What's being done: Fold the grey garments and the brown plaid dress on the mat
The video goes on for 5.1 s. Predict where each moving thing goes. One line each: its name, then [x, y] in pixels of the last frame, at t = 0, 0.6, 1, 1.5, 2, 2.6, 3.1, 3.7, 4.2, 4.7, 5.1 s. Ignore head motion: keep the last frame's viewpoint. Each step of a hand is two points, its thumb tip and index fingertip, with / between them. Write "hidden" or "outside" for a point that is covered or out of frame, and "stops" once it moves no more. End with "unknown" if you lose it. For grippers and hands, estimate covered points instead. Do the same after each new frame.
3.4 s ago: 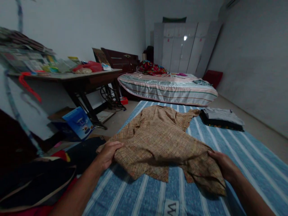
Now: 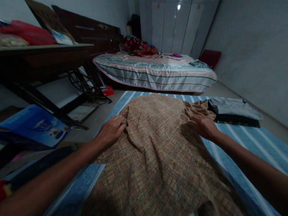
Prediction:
brown plaid dress: [160, 150] [157, 170] [155, 171] [158, 169] [161, 167] [159, 173] [160, 168] [156, 174] [156, 173] [158, 178] [159, 169]
left hand: [124, 126]/[127, 123] [99, 209]/[98, 206] outside outside outside/[97, 212] outside/[95, 196] outside/[87, 192] outside outside outside outside
right hand: [192, 125]/[190, 123] outside outside outside outside outside outside outside outside outside outside

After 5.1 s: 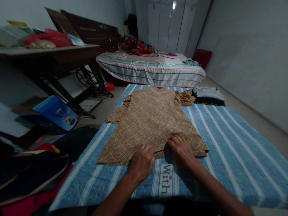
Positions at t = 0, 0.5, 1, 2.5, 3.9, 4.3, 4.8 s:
brown plaid dress: [153, 121] [152, 118] [152, 118] [152, 118] [153, 112] [151, 120] [152, 120]
left hand: [152, 157]/[154, 156] [151, 145]/[152, 151] [151, 144]/[151, 150] [158, 148]/[160, 151] [154, 130]/[156, 133] [166, 159]/[164, 162] [158, 141]/[162, 145]
right hand: [172, 146]/[167, 144] [177, 136]/[174, 139] [182, 132]/[180, 133] [180, 131]/[178, 129] [183, 136]/[181, 137] [177, 142]/[178, 147] [167, 161]/[166, 163]

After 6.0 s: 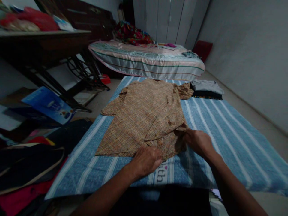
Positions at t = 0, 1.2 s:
right hand: [189, 135]/[187, 137] [217, 143]/[214, 142]

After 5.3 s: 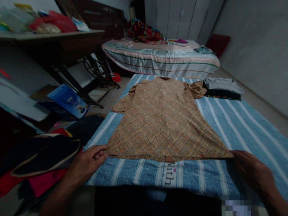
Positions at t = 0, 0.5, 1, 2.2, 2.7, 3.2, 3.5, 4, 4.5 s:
right hand: [234, 159]/[228, 154] [234, 158]/[228, 153] [237, 160]/[231, 155] [170, 155]/[169, 158] [170, 155]/[170, 159] [171, 154]/[171, 159] [175, 156]/[170, 158] [173, 155]/[170, 156] [174, 162]/[168, 160]

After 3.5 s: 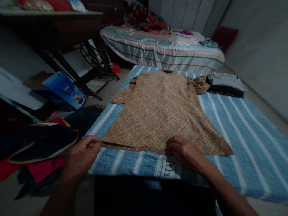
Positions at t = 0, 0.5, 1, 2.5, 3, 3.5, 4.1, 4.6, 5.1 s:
left hand: [101, 143]/[99, 143] [100, 144]/[99, 143] [100, 144]/[99, 145] [99, 143]/[99, 137] [92, 140]/[95, 138] [95, 147]/[98, 147] [139, 148]/[145, 143] [160, 148]/[166, 150] [162, 147]/[166, 151]
right hand: [174, 150]/[169, 151] [172, 148]/[169, 149] [173, 155]/[167, 152] [172, 153]/[166, 153] [174, 153]/[168, 152] [170, 156]/[165, 156] [168, 153]/[165, 155] [168, 150]/[167, 153] [204, 144]/[199, 141]

